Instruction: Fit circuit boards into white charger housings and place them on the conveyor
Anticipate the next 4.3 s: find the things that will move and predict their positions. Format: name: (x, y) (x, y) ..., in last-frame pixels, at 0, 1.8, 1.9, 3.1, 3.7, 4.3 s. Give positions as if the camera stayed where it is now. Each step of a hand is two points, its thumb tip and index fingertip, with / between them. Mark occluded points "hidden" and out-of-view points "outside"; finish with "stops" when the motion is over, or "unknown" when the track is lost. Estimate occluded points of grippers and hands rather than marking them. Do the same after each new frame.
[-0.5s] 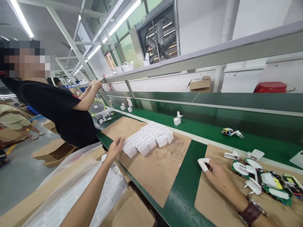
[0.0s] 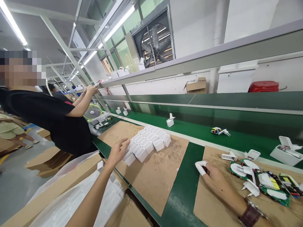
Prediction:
circuit board with white plug cap: hidden hidden (212, 161) (204, 155) (195, 159) (195, 159)
left hand: (131, 140)/(131, 141) (197, 170)/(192, 152) (196, 168)/(192, 151) (194, 169)/(193, 153) (192, 163)/(192, 149) (191, 162)/(193, 150)

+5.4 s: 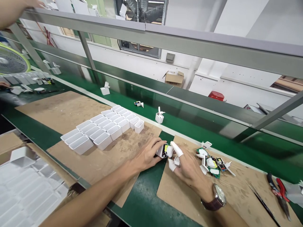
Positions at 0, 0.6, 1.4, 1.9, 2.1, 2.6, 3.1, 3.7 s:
circuit board with white plug cap: (168, 151) (168, 150) (160, 148) (159, 145) (162, 148) (160, 149) (160, 148) hidden
left hand: (161, 154)/(167, 142) (162, 154)/(167, 143) (163, 153)/(165, 138) (165, 157)/(159, 129) (161, 146)/(158, 129) (160, 145)/(157, 145) (159, 145)/(157, 144) (168, 158)/(166, 142)
right hand: (175, 160)/(171, 141) (175, 158)/(171, 140) (171, 156)/(164, 147) (166, 156)/(160, 148) (165, 157)/(159, 151) (166, 157)/(161, 151) (166, 159)/(160, 155) (168, 149)/(164, 147)

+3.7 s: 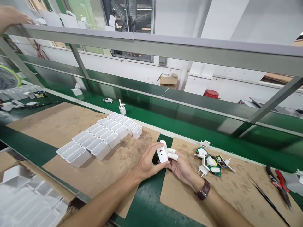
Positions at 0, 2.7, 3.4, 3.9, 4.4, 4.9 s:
white charger housing: (163, 153) (153, 115) stops
white charger housing: (137, 132) (138, 129) (158, 149) (155, 149) (159, 151) (159, 151)
circuit board with white plug cap: hidden hidden (212, 149) (180, 164) (177, 159) (176, 157)
left hand: (168, 162)/(165, 146) (144, 130)/(140, 128) (159, 152)/(155, 156) (159, 151)/(155, 155) (164, 159)/(162, 149) (162, 159)/(162, 144)
right hand: (167, 153)/(164, 151) (237, 150)/(231, 150) (212, 148)/(208, 147) (181, 164)/(176, 162) (176, 161)/(178, 158) (182, 162)/(177, 155)

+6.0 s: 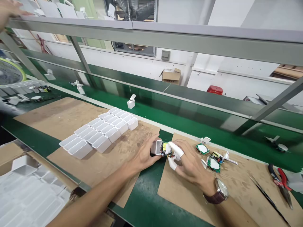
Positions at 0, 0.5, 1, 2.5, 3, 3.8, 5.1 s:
circuit board with white plug cap: (166, 149) (164, 150) (165, 150) (165, 153) (158, 146) (163, 144) (160, 147)
left hand: (161, 154)/(159, 135) (163, 155)/(160, 136) (163, 155)/(161, 137) (163, 160)/(165, 140) (157, 144)/(160, 136) (153, 145)/(153, 128) (156, 141)/(154, 131)
right hand: (174, 157)/(169, 143) (173, 158)/(167, 142) (173, 160)/(166, 142) (168, 159)/(163, 146) (168, 156)/(162, 148) (166, 154)/(161, 150) (164, 156)/(162, 147)

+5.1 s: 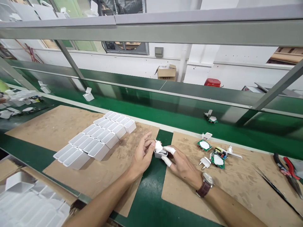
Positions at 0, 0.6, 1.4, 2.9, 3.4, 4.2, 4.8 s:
white charger housing: (160, 154) (160, 155) (166, 151) (146, 109) stops
white charger housing: (131, 126) (131, 126) (131, 126) (131, 126) (138, 126) (158, 142) (161, 145)
circuit board with white plug cap: (205, 145) (205, 145) (205, 145) (205, 145) (205, 145) (202, 135) (178, 158)
left hand: (154, 143)/(152, 133) (154, 143)/(152, 133) (168, 161)/(164, 142) (154, 121)/(152, 111) (140, 129)/(137, 131) (161, 147)/(159, 145) (164, 153)/(162, 136)
right hand: (165, 158)/(162, 149) (165, 157)/(159, 150) (168, 147)/(162, 149) (161, 150)/(161, 157) (160, 153)/(161, 158) (200, 137)/(195, 133) (180, 165)/(180, 156)

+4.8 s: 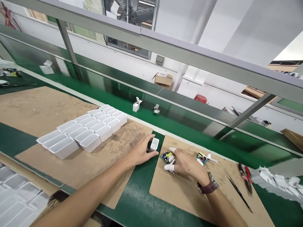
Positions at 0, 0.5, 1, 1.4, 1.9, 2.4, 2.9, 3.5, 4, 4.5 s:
circuit board with white plug cap: (168, 158) (169, 152) (164, 149) (164, 149) (164, 148) (164, 149) (153, 143) (155, 140) (154, 145) (153, 143)
left hand: (157, 152)/(156, 137) (156, 153)/(157, 138) (154, 152)/(160, 140) (154, 152)/(162, 141) (154, 152)/(162, 142) (157, 153)/(163, 143) (155, 147)/(154, 134) (152, 143)/(147, 126) (151, 137)/(149, 129) (151, 134)/(149, 130)
right hand: (169, 164)/(170, 156) (174, 160)/(168, 148) (171, 156)/(167, 141) (171, 157)/(167, 140) (171, 158)/(167, 141) (169, 157)/(166, 141) (167, 153)/(163, 146) (158, 149)/(154, 145) stops

